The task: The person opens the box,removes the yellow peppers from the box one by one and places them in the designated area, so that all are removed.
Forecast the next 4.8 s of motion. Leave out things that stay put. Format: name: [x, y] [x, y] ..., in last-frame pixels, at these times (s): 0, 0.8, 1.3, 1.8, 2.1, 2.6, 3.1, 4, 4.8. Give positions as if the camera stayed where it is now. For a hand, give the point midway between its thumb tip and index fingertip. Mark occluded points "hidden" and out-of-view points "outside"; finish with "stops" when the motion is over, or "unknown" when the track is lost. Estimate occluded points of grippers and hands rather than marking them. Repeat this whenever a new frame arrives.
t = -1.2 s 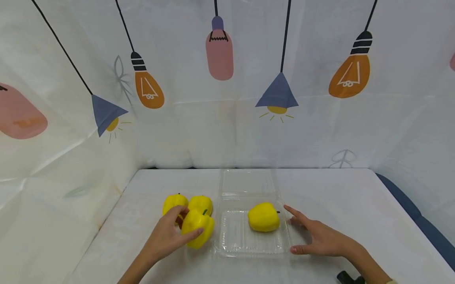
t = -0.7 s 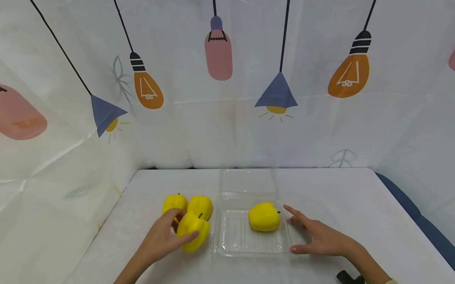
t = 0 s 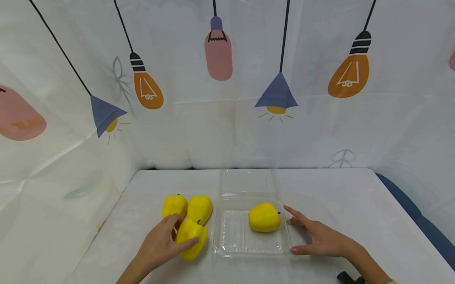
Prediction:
yellow bell pepper: [192, 239] [192, 245] stops

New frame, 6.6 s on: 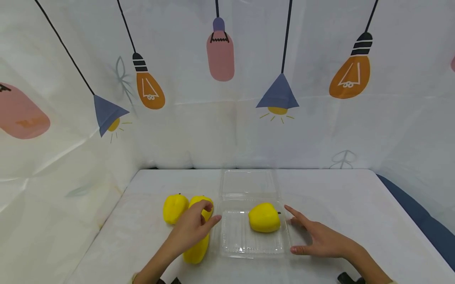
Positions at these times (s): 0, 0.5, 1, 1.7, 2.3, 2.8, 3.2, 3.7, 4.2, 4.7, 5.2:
left hand: [217, 216] [232, 214] [246, 215] [254, 214] [259, 215] [262, 219] [263, 221] stops

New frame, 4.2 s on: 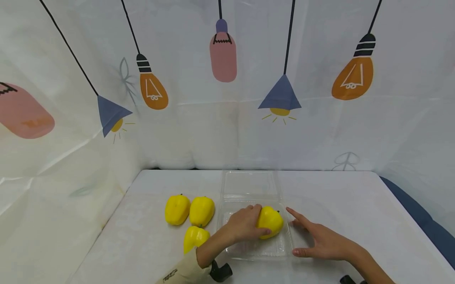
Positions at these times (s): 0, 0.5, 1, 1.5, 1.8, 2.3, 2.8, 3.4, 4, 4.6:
yellow bell pepper: [269, 222] [269, 223] [268, 222] [264, 220] [258, 219] [251, 217] [243, 215] [235, 215] [227, 214] [218, 214]
left hand: [268, 226] [269, 226] [268, 223] [263, 223] [258, 221] [250, 218] [243, 216] [234, 215] [225, 215] [215, 216]

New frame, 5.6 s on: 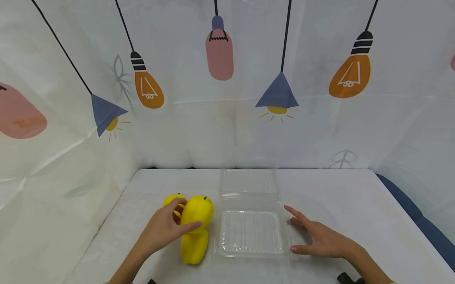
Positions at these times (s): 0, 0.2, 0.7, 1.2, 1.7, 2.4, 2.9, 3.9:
yellow bell pepper: [198, 214] [194, 214] [181, 216] [174, 220] [169, 226] [167, 234] [167, 238] [168, 240]
left hand: [194, 217] [190, 216] [177, 217] [168, 222] [163, 227] [160, 236] [160, 240] [161, 243]

